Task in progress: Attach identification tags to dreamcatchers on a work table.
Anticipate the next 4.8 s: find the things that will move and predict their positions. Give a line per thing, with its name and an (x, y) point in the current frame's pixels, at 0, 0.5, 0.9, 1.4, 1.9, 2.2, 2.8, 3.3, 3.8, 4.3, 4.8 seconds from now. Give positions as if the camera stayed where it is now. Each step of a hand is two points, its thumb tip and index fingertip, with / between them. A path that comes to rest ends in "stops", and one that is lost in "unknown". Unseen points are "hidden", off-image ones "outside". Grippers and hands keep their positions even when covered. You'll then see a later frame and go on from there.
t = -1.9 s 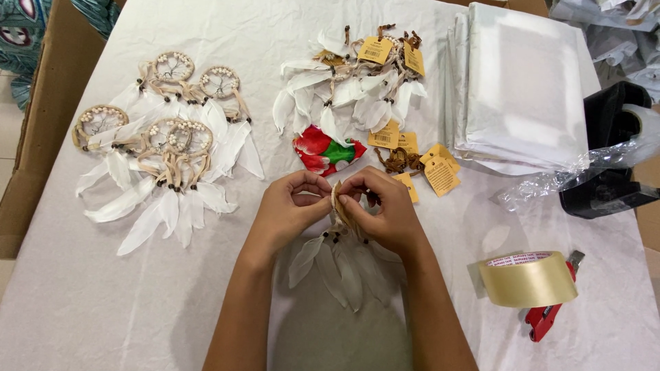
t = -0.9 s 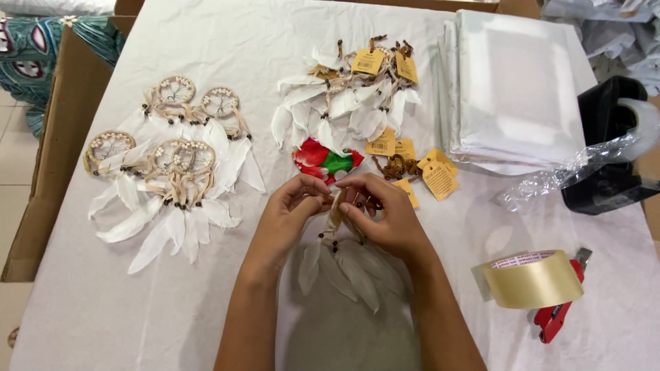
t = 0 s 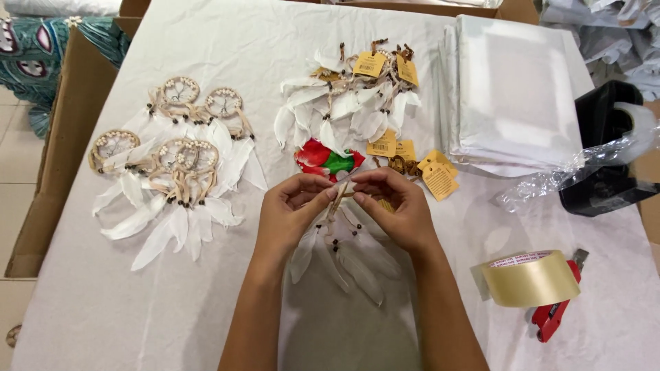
yellow tag with brown cord: (338, 201) (341, 202) (346, 208) (347, 211) (354, 224) (356, 220) (357, 221) (356, 221) (354, 220) stops
left hand: (341, 191)/(333, 180) (335, 189)/(335, 179) (345, 197)/(340, 181) (340, 193)/(335, 183) (344, 194)/(339, 179) (342, 195)/(339, 184) (340, 197)/(338, 186) (341, 198)/(335, 187) (343, 198)/(340, 189) (348, 199)/(345, 191) (344, 204)/(344, 186)
right hand: (354, 194)/(354, 176) (350, 200)/(356, 182) (350, 199)/(359, 183) (345, 201)/(352, 191) (341, 197)/(346, 188) (345, 197)/(347, 184) (351, 198)/(345, 198) (348, 200)/(344, 204) (346, 197)/(348, 190) (349, 193)/(345, 191) (348, 192)/(346, 186)

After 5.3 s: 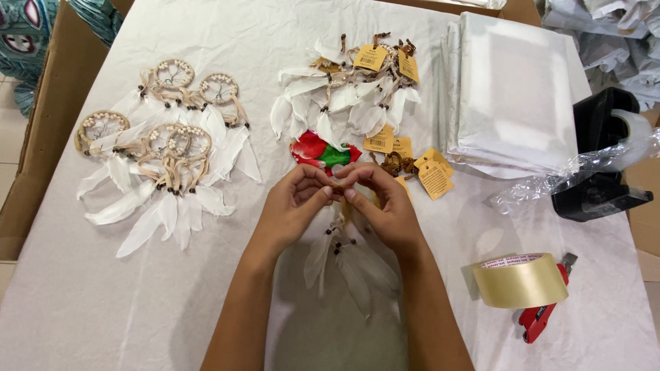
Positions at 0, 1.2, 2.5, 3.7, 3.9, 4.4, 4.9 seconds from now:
white feather dreamcatcher: (340, 241) (343, 249) (344, 239) (326, 245) stops
yellow tag with brown cord: (348, 210) (350, 215) (357, 214) (332, 215) (332, 216) (331, 224) (329, 214)
left hand: (332, 189)/(330, 179) (328, 185)/(336, 168) (338, 179)/(360, 186) (321, 168)/(319, 160) (318, 168)/(317, 158) (303, 161)/(300, 152) (328, 178)/(318, 154)
right hand: (345, 189)/(344, 184) (348, 190)/(347, 182) (369, 179)/(372, 174) (326, 231)/(327, 210) (327, 234)/(326, 213) (327, 238)/(325, 217) (316, 204)/(312, 185)

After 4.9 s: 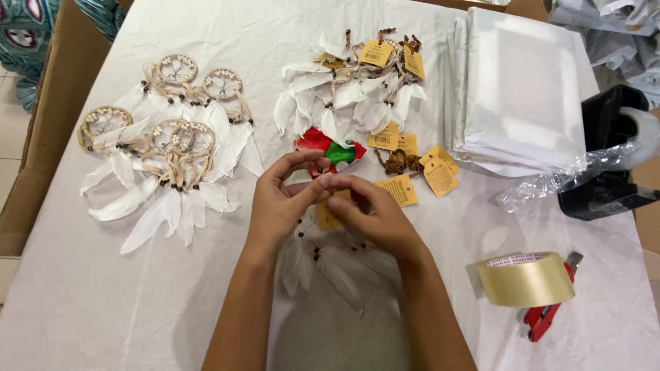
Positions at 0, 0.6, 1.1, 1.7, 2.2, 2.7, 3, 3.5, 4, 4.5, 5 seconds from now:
white feather dreamcatcher: (326, 245) (337, 228) (338, 232) (357, 212) (359, 175) (344, 205) (341, 233) (343, 233) (340, 237) (376, 211) (383, 67)
yellow tag with brown cord: (332, 212) (351, 194) (356, 201) (374, 181) (398, 168) (353, 234) (353, 226) (353, 229) (364, 221) (397, 195) (412, 7)
left hand: (332, 177)/(321, 152) (300, 170)/(323, 176) (355, 217)/(355, 209) (358, 230)/(364, 212) (295, 170)/(295, 153) (365, 212)/(362, 195) (366, 218)/(361, 209) (367, 221)/(364, 212) (369, 221)/(371, 210) (354, 234)/(362, 236) (362, 228)/(365, 236)
right hand: (320, 202)/(315, 183) (342, 191)/(352, 151) (376, 168)/(363, 152) (391, 167)/(407, 133) (419, 161)/(423, 133) (367, 186)/(387, 168) (379, 174)/(387, 156) (387, 171)/(398, 152) (401, 162)/(408, 147) (472, 156)/(492, 140) outside

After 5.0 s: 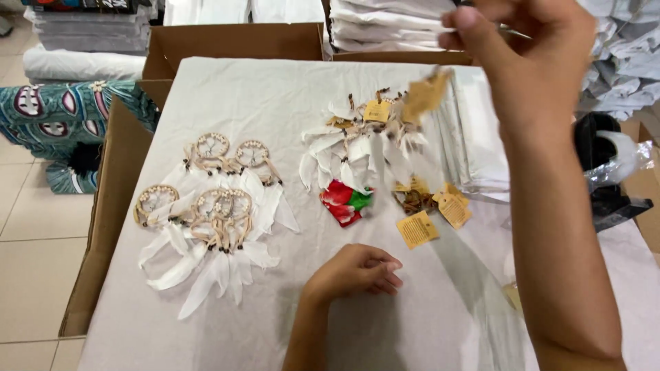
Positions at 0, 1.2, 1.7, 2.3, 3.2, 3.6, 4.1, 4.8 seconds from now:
white feather dreamcatcher: (408, 139) (356, 134) (358, 144) (373, 135) stops
yellow tag with brown cord: (425, 96) (357, 91) (355, 102) (385, 82) (383, 110) stops
left hand: (395, 267)/(398, 274) (395, 257)/(396, 257) (393, 257)/(395, 256) (393, 256)/(396, 257) (388, 261)/(394, 255) (263, 206)/(267, 203) (107, 267)/(132, 275) (120, 255)/(137, 263)
right hand: (457, 13)/(465, 16) (370, 26)/(380, 17) (358, 65)/(365, 61) outside/(410, 24) (389, 79)/(387, 67) (396, 224)/(390, 219) (480, 207)/(484, 204) (451, 200)/(441, 201)

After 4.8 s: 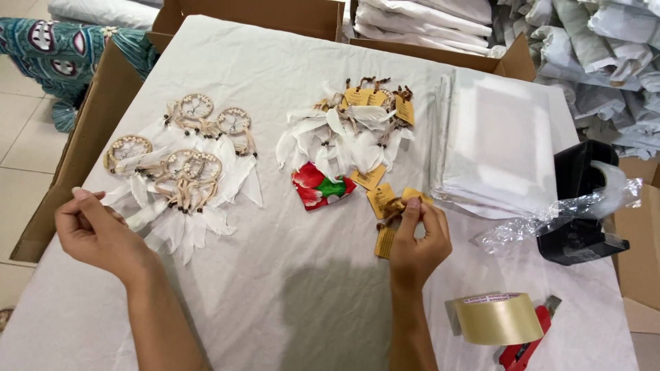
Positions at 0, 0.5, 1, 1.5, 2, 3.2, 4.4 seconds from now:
white feather dreamcatcher: (234, 143) (234, 143) (233, 138) (275, 229) (300, 213) (371, 220) (319, 201)
yellow tag with brown cord: (387, 242) (382, 199) (380, 196) (384, 204) (370, 196) (375, 251) (375, 251)
left hand: (75, 192)/(92, 203) (209, 128)/(205, 113) (229, 114)/(223, 102) (272, 194)/(270, 168) (300, 186)/(329, 171) (331, 236)/(340, 232) (304, 188)/(304, 192)
right hand: (416, 201)/(408, 200) (363, 202)/(369, 203) (375, 200)/(374, 200) (386, 203)/(375, 200) (372, 206)/(361, 214) (408, 210)/(404, 208) (345, 229)/(345, 210)

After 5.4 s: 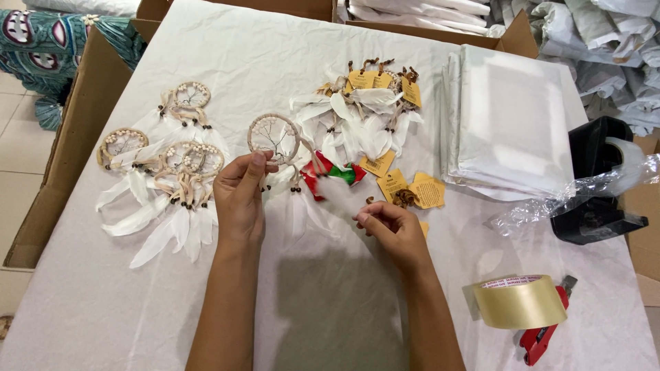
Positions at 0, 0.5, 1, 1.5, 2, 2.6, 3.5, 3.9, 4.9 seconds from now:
white feather dreamcatcher: (280, 165) (336, 197) (356, 209) (337, 190) (331, 188) (330, 185) (341, 200) (335, 194) (369, 202)
left hand: (259, 155)/(264, 157) (329, 190)/(325, 192) (354, 202)/(348, 206) (324, 171)/(323, 171) (316, 166)/(315, 165) (318, 167)/(317, 165) (337, 180)/(334, 176) (322, 169)/(321, 168) (344, 200)/(347, 195)
right hand: (359, 215)/(359, 216) (343, 227)/(364, 170) (329, 223)/(328, 210) (338, 206)/(340, 241) (325, 233)/(332, 247) (360, 225)/(354, 228) (370, 198)/(356, 204) (368, 201)/(356, 212) (400, 189)/(392, 190)

